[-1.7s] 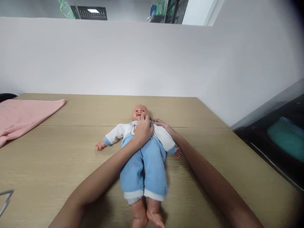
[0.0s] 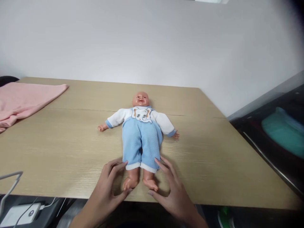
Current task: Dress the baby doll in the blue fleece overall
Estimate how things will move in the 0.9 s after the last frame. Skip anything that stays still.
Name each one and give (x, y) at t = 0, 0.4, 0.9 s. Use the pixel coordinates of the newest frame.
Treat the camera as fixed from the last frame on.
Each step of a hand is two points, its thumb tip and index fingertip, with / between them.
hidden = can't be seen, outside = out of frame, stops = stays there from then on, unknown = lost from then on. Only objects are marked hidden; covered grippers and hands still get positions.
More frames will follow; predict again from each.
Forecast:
left hand: (126, 185)/(127, 163) (143, 145)/(144, 138) (160, 120)/(161, 113)
right hand: (153, 187)/(156, 160) (171, 141)/(175, 127) (166, 122)/(167, 115)

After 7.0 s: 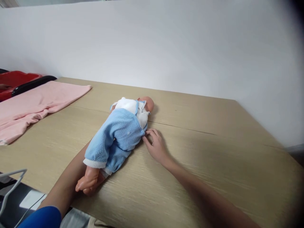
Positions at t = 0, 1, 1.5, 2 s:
right hand: (144, 137)/(144, 137) (174, 153)/(173, 152) (170, 157)/(168, 156) (172, 155)/(170, 155)

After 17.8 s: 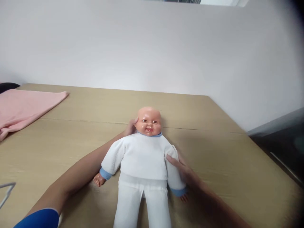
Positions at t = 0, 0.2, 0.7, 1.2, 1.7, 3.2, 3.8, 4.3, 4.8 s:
baby doll: (144, 168) (144, 158) (142, 152) (143, 151) (143, 151) (143, 148) stops
right hand: (166, 153)/(162, 145) (168, 151)/(168, 138) (168, 152)/(169, 140) (169, 152)/(169, 140) (169, 152)/(169, 140) (170, 155)/(172, 140) (169, 154)/(171, 140) stops

